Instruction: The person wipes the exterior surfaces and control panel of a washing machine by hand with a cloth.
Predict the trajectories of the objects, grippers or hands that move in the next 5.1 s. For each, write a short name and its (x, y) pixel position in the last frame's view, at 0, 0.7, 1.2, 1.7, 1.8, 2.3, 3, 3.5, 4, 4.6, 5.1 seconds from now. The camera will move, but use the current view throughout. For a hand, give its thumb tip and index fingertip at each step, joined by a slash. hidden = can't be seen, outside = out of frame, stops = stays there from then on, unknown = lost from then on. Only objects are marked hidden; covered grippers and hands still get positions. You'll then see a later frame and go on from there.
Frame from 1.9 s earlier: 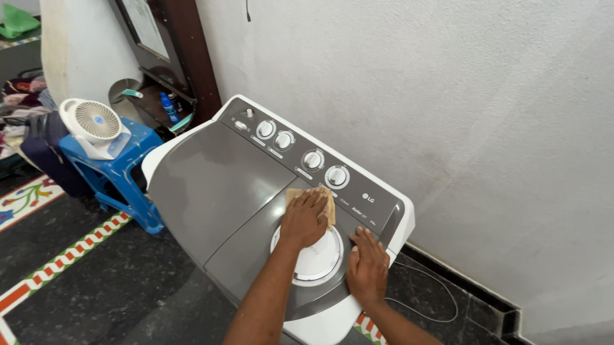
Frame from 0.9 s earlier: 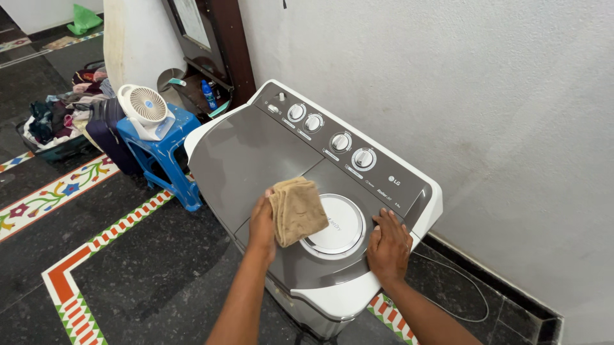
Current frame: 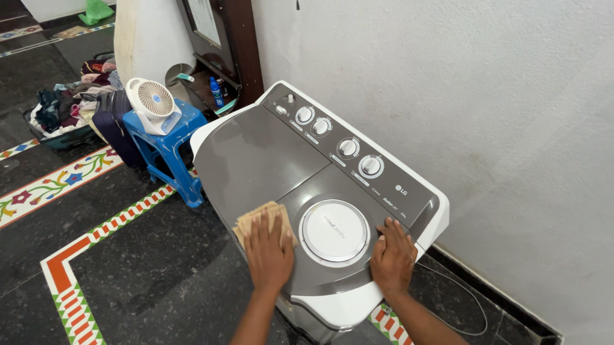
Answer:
tan folded cloth: (264, 226) (317, 210) (354, 220) (309, 236) (302, 226) (352, 205) (362, 222) (385, 215) (400, 236) (431, 190) (411, 225)
left hand: (289, 234)/(279, 213) (341, 222)/(337, 202) (372, 244)/(375, 229) (332, 255)/(332, 231) (324, 239)/(322, 218) (373, 225)/(375, 211) (344, 248)/(330, 223) (346, 252)/(340, 226) stops
right hand: (383, 238)/(380, 227) (384, 239)/(381, 227) (387, 237)/(385, 225) (386, 237)/(385, 223) (387, 236)/(386, 222) (386, 233)/(387, 218) (383, 235)/(386, 220) (361, 230)/(361, 209) (376, 257)/(376, 233) (413, 209)/(405, 193) (400, 245)/(388, 227)

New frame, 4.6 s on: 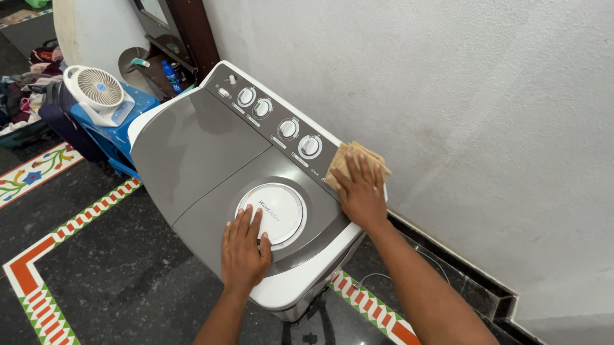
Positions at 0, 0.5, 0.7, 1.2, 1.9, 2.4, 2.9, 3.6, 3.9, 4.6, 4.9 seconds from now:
tan folded cloth: (357, 167) (335, 203) (360, 167) (317, 180) (366, 162) (379, 182) (370, 179) (349, 222) (312, 255) (344, 224) (301, 269)
right hand: (339, 187)/(333, 171) (324, 224)/(315, 206) (344, 189)/(336, 172) (298, 201)/(294, 180) (368, 165)/(369, 153) (366, 195)/(383, 180) (357, 201)/(356, 179) (336, 248)/(333, 225) (302, 286)/(295, 267) (329, 244)/(331, 221) (288, 299)/(286, 277)

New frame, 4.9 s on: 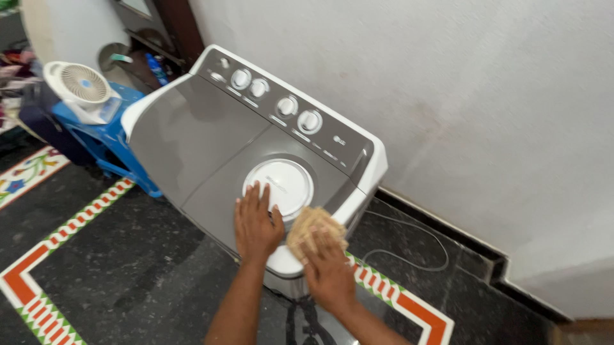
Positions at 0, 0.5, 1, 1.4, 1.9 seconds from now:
tan folded cloth: (317, 233) (346, 209) (357, 206) (317, 243) (360, 198)
left hand: (275, 205)/(265, 182) (284, 207)/(275, 184) (283, 210)/(272, 190) (278, 217)/(265, 204) (295, 268)/(291, 252)
right hand: (306, 262)/(302, 241) (338, 231)/(340, 209) (352, 229)/(348, 206) (318, 273)/(306, 260) (357, 219)/(352, 206)

